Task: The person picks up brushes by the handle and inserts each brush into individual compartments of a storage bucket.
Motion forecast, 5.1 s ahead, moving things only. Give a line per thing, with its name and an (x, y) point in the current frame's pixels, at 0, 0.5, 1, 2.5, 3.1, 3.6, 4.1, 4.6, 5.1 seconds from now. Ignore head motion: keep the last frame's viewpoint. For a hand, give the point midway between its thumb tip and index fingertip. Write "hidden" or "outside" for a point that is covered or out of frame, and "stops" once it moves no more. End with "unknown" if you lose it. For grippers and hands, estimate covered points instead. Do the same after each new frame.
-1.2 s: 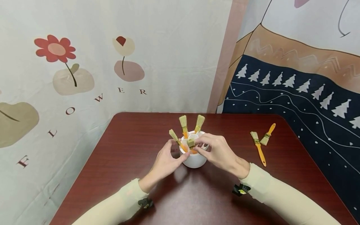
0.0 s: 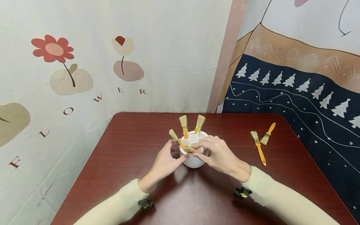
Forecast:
orange-handled paintbrush: (190, 151) (189, 150) (189, 150) (188, 149) (185, 148) (184, 147) (183, 146) stops
right hand: (188, 153) (197, 148) (208, 144) (235, 133) (245, 131) (252, 131) (255, 132) (255, 134) (254, 138)

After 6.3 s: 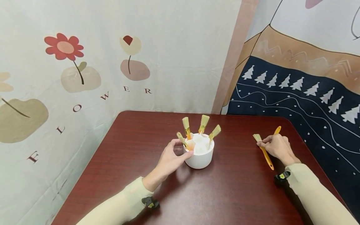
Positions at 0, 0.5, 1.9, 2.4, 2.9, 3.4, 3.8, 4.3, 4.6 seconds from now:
orange-handled paintbrush: (262, 147) (261, 146) (254, 140) (250, 139) (247, 137) (244, 135) (242, 133) (240, 133) (238, 133)
right hand: (256, 144) (255, 144) (248, 139) (244, 137) (243, 137) (240, 136) (239, 134) (236, 133) (234, 134)

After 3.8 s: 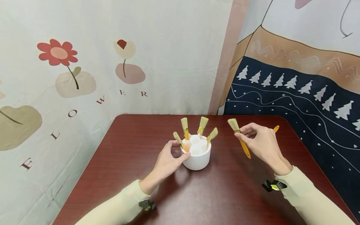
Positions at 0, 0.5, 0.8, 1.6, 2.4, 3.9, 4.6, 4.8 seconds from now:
orange-handled paintbrush: (238, 133) (236, 132) (233, 132) (224, 133) (217, 131) (204, 133) (198, 139) (197, 142)
right hand: (234, 134) (232, 133) (229, 134) (221, 135) (214, 133) (202, 135) (196, 143) (194, 145)

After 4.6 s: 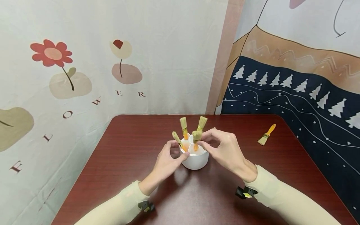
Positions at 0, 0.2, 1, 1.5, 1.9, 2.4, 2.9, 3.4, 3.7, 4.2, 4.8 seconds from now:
orange-handled paintbrush: (196, 139) (195, 142) (193, 147) (191, 150) (190, 150) (188, 148) (188, 148) (188, 148) (187, 148) (187, 148) (184, 148)
right hand: (194, 143) (192, 145) (192, 150) (191, 153) (191, 153) (199, 149) (211, 140) (223, 132) (229, 128) (237, 125) (242, 126)

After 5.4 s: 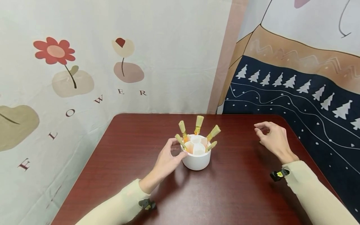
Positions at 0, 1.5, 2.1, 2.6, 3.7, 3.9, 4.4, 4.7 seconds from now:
orange-handled paintbrush: hidden (268, 136) (265, 136) (263, 137) (255, 135) (253, 133) (246, 131) (243, 133)
right hand: (251, 128) (266, 135) (262, 136) (260, 138) (251, 136) (249, 135) (243, 133) (239, 135)

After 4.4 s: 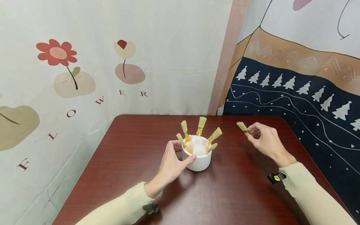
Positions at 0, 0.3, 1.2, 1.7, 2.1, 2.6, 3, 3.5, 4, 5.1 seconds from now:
orange-handled paintbrush: (246, 132) (243, 133) (232, 137) (224, 141) (214, 144) (206, 142) (203, 142) (199, 144) (196, 147) (195, 150)
right hand: (244, 134) (240, 135) (229, 140) (220, 145) (211, 148) (203, 147) (201, 145) (197, 146) (195, 150) (194, 154)

